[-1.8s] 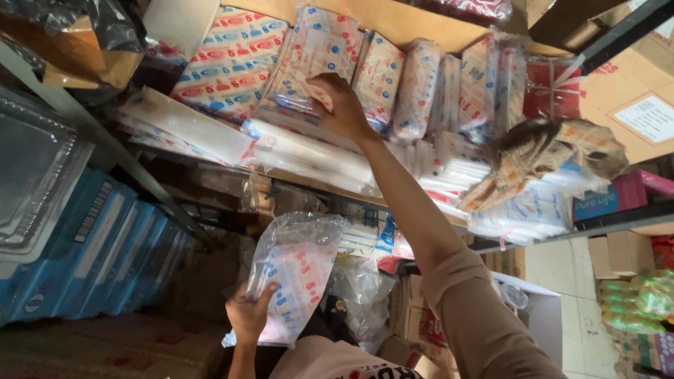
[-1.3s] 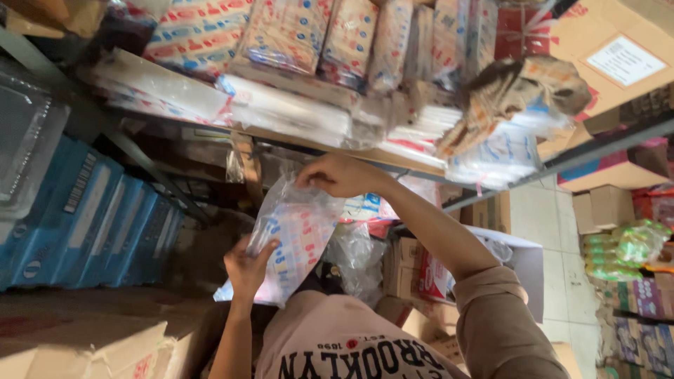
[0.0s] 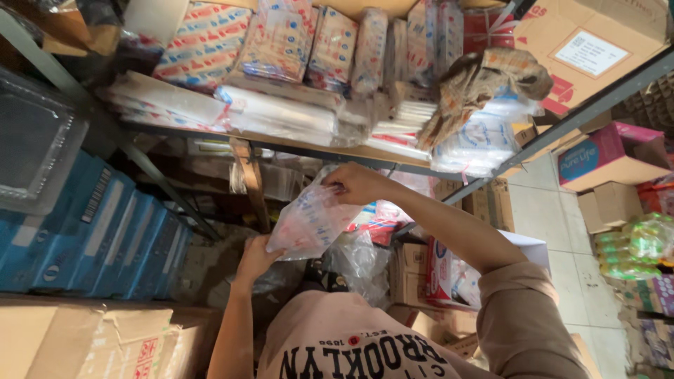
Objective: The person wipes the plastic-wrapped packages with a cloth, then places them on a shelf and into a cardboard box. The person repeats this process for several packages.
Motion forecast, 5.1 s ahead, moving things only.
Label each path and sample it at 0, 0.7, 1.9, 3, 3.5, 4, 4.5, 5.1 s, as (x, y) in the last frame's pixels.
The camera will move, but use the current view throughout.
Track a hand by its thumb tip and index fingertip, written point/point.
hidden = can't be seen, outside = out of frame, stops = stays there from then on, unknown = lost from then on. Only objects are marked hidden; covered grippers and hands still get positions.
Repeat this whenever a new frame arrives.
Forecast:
thin red and blue printed package: (314, 221) (337, 109) hidden hidden hidden hidden hidden hidden
clear plastic outer bag: (305, 224) (265, 221) (276, 224) (350, 235) hidden hidden hidden hidden
left hand: (282, 251)/(275, 240) (239, 266)/(226, 259) (258, 248)/(262, 239) (342, 264)/(338, 240) (389, 261)/(387, 253) (388, 260)/(390, 250) (386, 252)/(388, 245) (389, 246)/(389, 243)
right hand: (331, 202)/(329, 188) (363, 88)/(362, 79) (281, 178)/(263, 152) (391, 241)/(386, 230) (410, 254)/(406, 248) (405, 241)/(403, 237) (414, 232)/(415, 231) (401, 229)/(402, 235)

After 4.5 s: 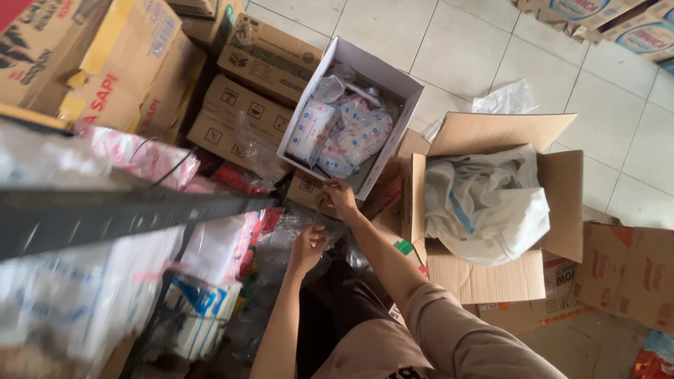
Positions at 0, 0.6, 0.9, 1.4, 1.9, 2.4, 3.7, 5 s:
thick printed package with white label: (312, 131) (312, 131) (312, 131) (317, 138) (327, 142) (324, 205) (317, 240) (319, 258)
printed package in loose clear bag: (363, 137) (363, 137) (363, 137) (363, 137) (363, 137) (363, 137) (363, 137) (381, 135)
left hand: (326, 237)/(320, 226) (322, 220)/(319, 215) (322, 214)/(318, 209) (315, 212)/(312, 208) (298, 211)/(307, 212) (305, 212)/(327, 215) (304, 239)/(315, 241) (304, 260)/(309, 258)
right hand: (323, 183)/(322, 180) (312, 176)/(319, 176) (307, 176)/(318, 176) (316, 173)/(318, 174) (337, 157)/(335, 160) (336, 217)/(342, 217) (338, 153)/(334, 147) (359, 160)/(359, 145)

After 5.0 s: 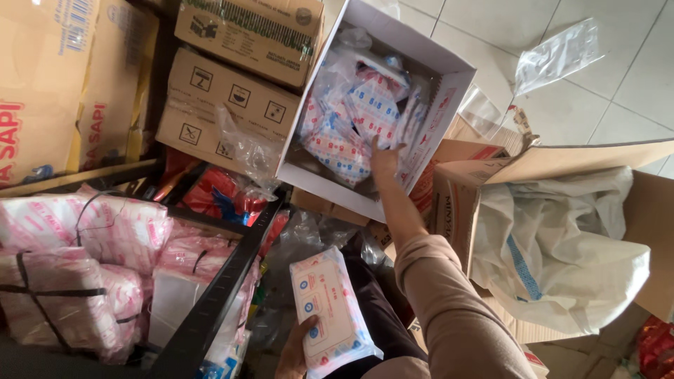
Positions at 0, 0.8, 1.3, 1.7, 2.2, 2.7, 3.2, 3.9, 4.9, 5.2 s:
thick printed package with white label: (332, 311) (334, 291) (333, 309) (328, 346) outside outside outside outside outside outside
printed package in loose clear bag: (405, 121) (408, 124) (395, 150) (407, 161) outside hidden hidden hidden hidden hidden
left hand: (313, 319)/(320, 306) (318, 298)/(321, 281) (318, 319)/(314, 295) (314, 366)/(309, 330) outside outside outside outside outside outside
right hand: (377, 158)/(377, 136) (392, 150)/(421, 135) (391, 152)/(414, 146) (398, 152)/(420, 144) (337, 264)/(335, 230) outside outside outside outside outside

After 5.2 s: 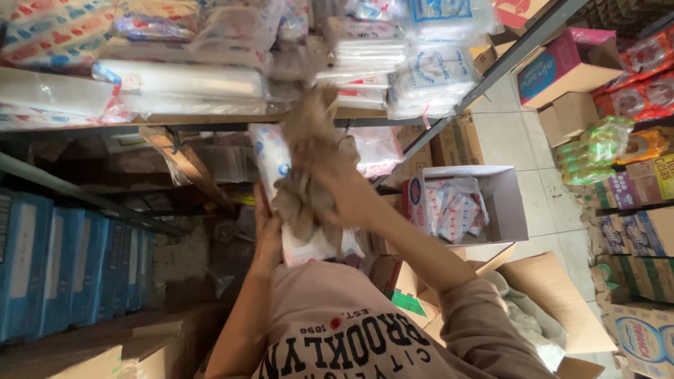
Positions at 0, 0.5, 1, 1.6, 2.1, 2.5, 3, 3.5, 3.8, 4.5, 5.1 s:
brown checked cloth: (311, 174) (355, 226) (341, 171) (372, 141) (401, 136) (407, 189) (401, 214) (364, 229) (319, 219) (312, 166) (332, 119)
thick printed package with white label: (300, 200) (288, 179) (311, 191) (335, 217) (345, 210) (335, 186) (335, 178) (334, 189) (307, 180) (289, 201) (312, 223)
left hand: (283, 203)/(261, 178) (281, 199)/(253, 169) (305, 231)/(286, 172) (323, 244)/(307, 187) (323, 238)/(310, 178) (317, 214)/(297, 162) (322, 191)/(303, 149) (322, 204)/(300, 152) (284, 206)/(297, 175) (283, 205)/(297, 173) (300, 213)/(310, 174)
right hand: (318, 203)/(300, 159) (354, 257)/(351, 232) (298, 221)/(303, 185) (374, 123)/(354, 125) (415, 161)/(380, 153) (383, 185)/(350, 188) (324, 224)/(318, 189) (330, 265)/(314, 234) (318, 297)/(293, 271) (277, 241)/(281, 187) (300, 142)/(306, 113)

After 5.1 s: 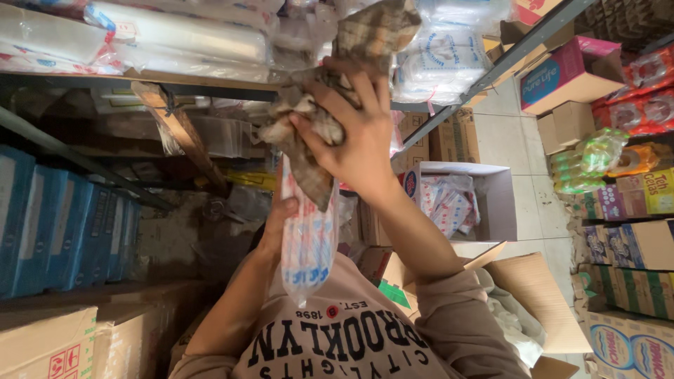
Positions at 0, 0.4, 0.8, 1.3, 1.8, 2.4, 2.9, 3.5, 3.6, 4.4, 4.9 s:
brown checked cloth: (332, 105) (305, 201) (313, 201) (342, 200) (361, 128) (430, 37) (438, 57) stops
thick printed package with white label: (307, 216) (268, 172) (263, 174) (201, 209) (212, 186) (200, 155) (214, 159) (193, 156) (189, 159) outside outside
printed package in loose clear bag: outside outside outside outside outside outside outside outside outside (371, 56) (387, 14)
left hand: (295, 204)/(306, 165) (261, 179)/(293, 161) (260, 178)/(286, 162) (198, 167)/(239, 137) (173, 160)/(204, 132) (161, 162)/(194, 140) (157, 171)/(192, 151) (160, 183)/(196, 168) (155, 187)/(192, 171) (243, 1)/outside (299, 25)/outside
right hand: (298, 129)/(305, 97) (282, 260)/(274, 230) (295, 258)/(285, 233) (319, 240)/(327, 238) (347, 162)/(345, 144) (393, 11)/outside (298, 14)/outside (249, 14)/(301, 16) (252, 15)/(299, 13) (364, 74)/(394, 48) (374, 78)/(401, 45)

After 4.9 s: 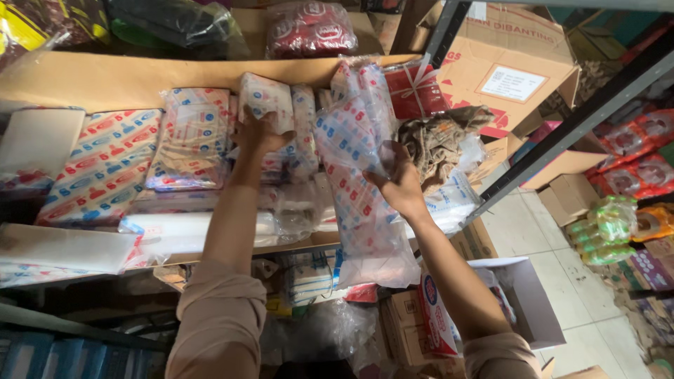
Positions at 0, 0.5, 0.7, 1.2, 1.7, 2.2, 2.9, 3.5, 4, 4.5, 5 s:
brown checked cloth: (437, 142) (437, 142) (437, 142) (437, 142) (437, 142) (394, 98) (290, 239) (372, 272) (383, 257) (327, 313) (264, 281)
printed package in loose clear bag: (358, 174) (362, 189) (359, 185) (374, 181) (349, 197) (296, 226) (288, 221) (281, 228) (291, 227) (267, 231) (279, 268)
left hand: (295, 137)/(271, 111) (306, 151)/(276, 128) (327, 180)/(316, 167) (350, 207)/(333, 174) (341, 205)/(328, 187) (282, 217)/(283, 211) (269, 222)/(288, 204) (254, 222)/(272, 198) (276, 234)/(254, 210) (279, 243)/(268, 208) (273, 242)/(282, 210)
right hand: (366, 174)/(384, 142) (368, 176)/(389, 144) (370, 174)/(381, 145) (369, 179)/(378, 149) (382, 167)/(373, 158) (378, 108)/(429, 68) (314, 265)/(297, 221) (376, 274)/(384, 256) (399, 254)/(375, 240) (335, 313)/(329, 288) (303, 211)/(324, 169)

